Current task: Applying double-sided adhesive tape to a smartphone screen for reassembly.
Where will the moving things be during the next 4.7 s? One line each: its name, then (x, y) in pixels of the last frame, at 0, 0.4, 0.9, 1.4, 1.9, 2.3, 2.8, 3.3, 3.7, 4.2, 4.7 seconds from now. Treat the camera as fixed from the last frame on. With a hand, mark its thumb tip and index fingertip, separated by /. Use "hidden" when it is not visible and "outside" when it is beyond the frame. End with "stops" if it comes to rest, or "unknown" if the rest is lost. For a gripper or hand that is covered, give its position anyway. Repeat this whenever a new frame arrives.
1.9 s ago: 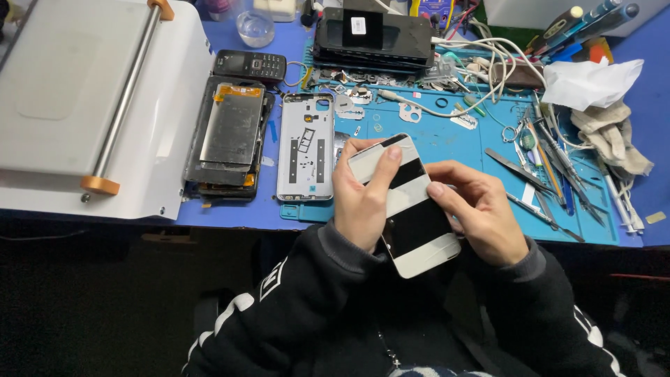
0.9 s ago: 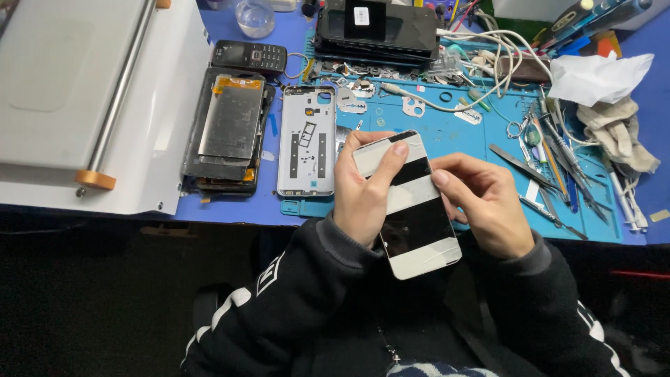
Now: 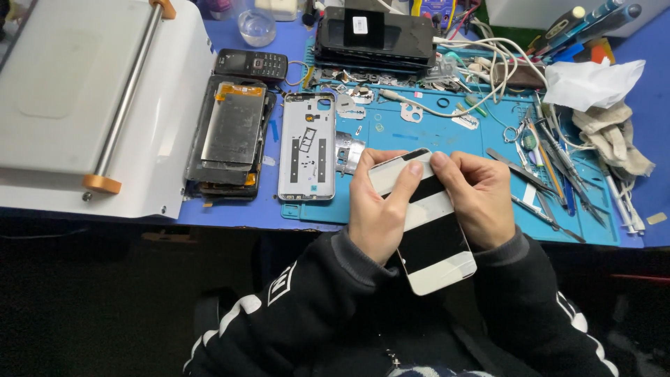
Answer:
smartphone with white tape strips: (423, 221) (420, 222) (418, 221) (415, 224) (420, 243) (415, 243) (409, 245) (428, 281) (413, 265) (413, 260) (406, 252)
left hand: (413, 163)/(401, 156) (417, 165)/(404, 156) (415, 163)/(404, 154) (426, 172)/(408, 160) (443, 195)/(425, 180) (435, 195)/(416, 182) (429, 195)/(413, 183) (446, 231)/(427, 217) (436, 219)/(416, 204) (436, 213)/(414, 198) (429, 204)/(410, 190)
right hand: (437, 165)/(438, 186) (441, 162)/(436, 180) (439, 170)/(436, 182) (461, 156)/(445, 158) (436, 172)/(451, 184) (446, 184)/(441, 191) (441, 183)/(434, 193) (404, 207)/(457, 219) (431, 210)/(434, 215) (447, 201)/(436, 207) (442, 193)/(430, 196)

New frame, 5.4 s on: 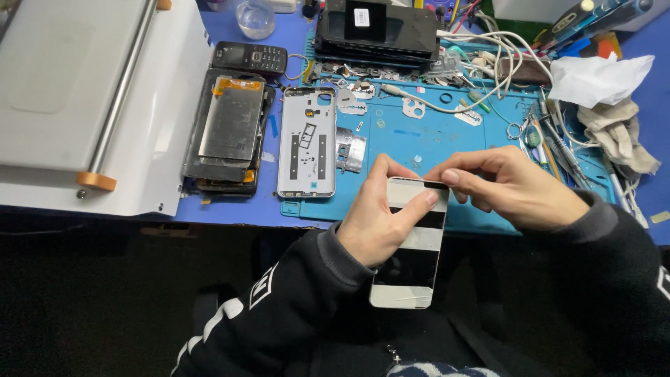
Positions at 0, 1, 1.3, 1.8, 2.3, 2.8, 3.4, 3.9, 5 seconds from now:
smartphone with white tape strips: (410, 243) (411, 239) (419, 244) (433, 252) (429, 250) (427, 248) (425, 237) stops
left hand: (435, 199)/(415, 183) (435, 190)/(411, 174) (439, 193)/(418, 176) (457, 203)/(436, 183) (453, 202)/(431, 183) (452, 199)/(428, 180) (447, 191)/(424, 173) stops
right hand: (442, 181)/(433, 187) (439, 174)/(447, 186) (424, 166)/(449, 182) (435, 172)/(458, 187) (431, 175)/(451, 187) (435, 175)/(442, 186) (430, 170)/(435, 174) (435, 167)/(436, 170) (435, 166)/(438, 175)

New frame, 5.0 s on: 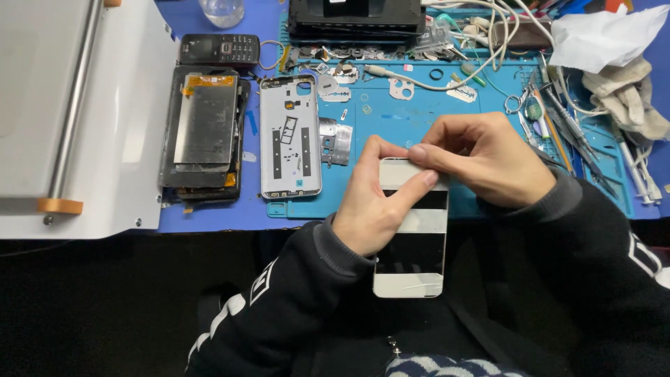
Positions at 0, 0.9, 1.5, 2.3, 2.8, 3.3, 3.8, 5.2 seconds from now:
smartphone with white tape strips: (411, 227) (412, 237) (412, 237) (408, 235) (409, 231) (418, 244) (414, 233) (420, 235)
left hand: (432, 178)/(410, 161) (429, 186)/(408, 170) (434, 189)/(410, 170) (429, 181)/(407, 166) (432, 182)/(409, 164) (441, 191)/(416, 170) (438, 184)/(415, 167) (444, 189)/(419, 168)
right hand: (420, 155)/(425, 163) (411, 163)/(448, 173) (408, 164)/(447, 173) (426, 161)/(427, 169) (426, 159)/(428, 169) (417, 158)/(438, 171) (420, 158)/(452, 171) (411, 160)/(439, 167)

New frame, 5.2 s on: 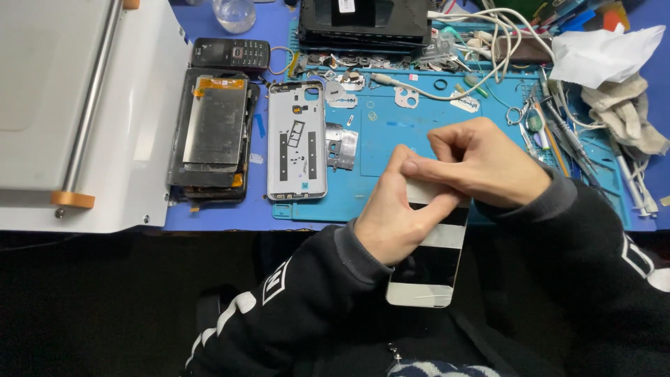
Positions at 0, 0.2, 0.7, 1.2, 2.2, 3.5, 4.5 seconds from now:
smartphone with white tape strips: (428, 240) (417, 235) (422, 238) (420, 241) (439, 230) (440, 239) (429, 224)
left hand: (455, 194)/(429, 173) (445, 190)/(421, 169) (445, 194)/(423, 175) (449, 199)/(426, 177) (454, 195)/(453, 181) (458, 205)/(453, 181) (446, 194)/(447, 175)
right hand: (421, 166)/(448, 174) (429, 166)/(449, 177) (416, 172)/(449, 180) (418, 175)/(450, 182) (427, 151)/(432, 162) (424, 158)/(447, 169) (432, 154)/(434, 163)

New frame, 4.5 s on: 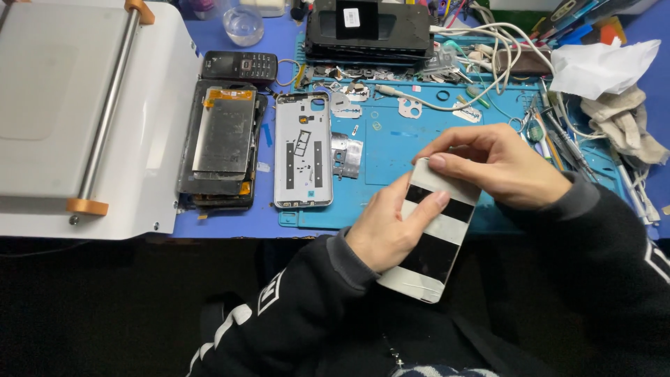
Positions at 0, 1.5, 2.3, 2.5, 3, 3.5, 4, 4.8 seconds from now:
smartphone with white tape strips: (430, 229) (426, 224) (425, 222) (437, 234) (441, 234) (432, 230) (443, 231) (415, 204)
left hand: (447, 199)/(448, 181) (437, 191)/(439, 176) (440, 190)/(445, 176) (451, 196)/(449, 173) (455, 199)/(449, 169) (443, 191)/(442, 170) (456, 196)/(453, 179) (422, 171)/(428, 156)
right hand: (433, 161)/(435, 170) (419, 151)/(421, 161) (426, 152)/(422, 157) (423, 154)/(434, 165) (420, 153)/(438, 165) (420, 149)/(431, 157) (430, 153)/(471, 166) (455, 146)/(437, 144)

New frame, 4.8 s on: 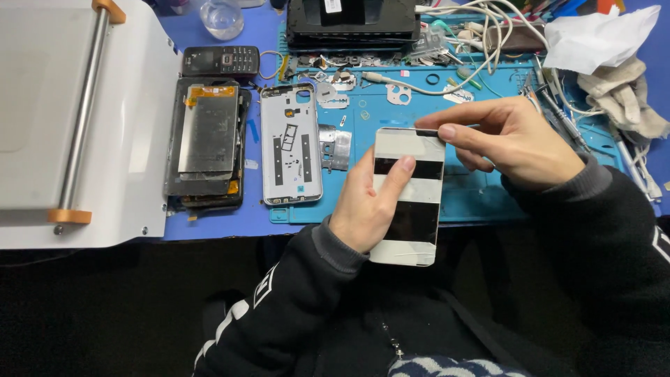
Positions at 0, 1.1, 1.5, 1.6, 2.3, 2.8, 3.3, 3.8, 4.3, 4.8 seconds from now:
smartphone with white tape strips: (406, 196) (411, 196) (406, 185) (411, 190) (421, 198) (401, 173) (393, 169) (425, 182) (429, 134) (422, 168)
left hand: (411, 162)/(417, 146) (415, 162)/(416, 143) (403, 151)/(407, 134) (410, 155)/(415, 140) (420, 161)/(424, 144) (393, 142)/(396, 123) (384, 142)/(386, 125) (395, 149)/(411, 146) (367, 142)/(393, 142) (447, 200)/(403, 146)
right hand: (443, 134)/(426, 132) (437, 126)/(433, 133) (443, 126)/(426, 118) (443, 123)/(434, 123) (436, 113)/(446, 128) (430, 142)/(426, 127) (422, 159)/(420, 148) (456, 133)/(448, 125) (475, 173)/(472, 128) (459, 206)/(459, 186)

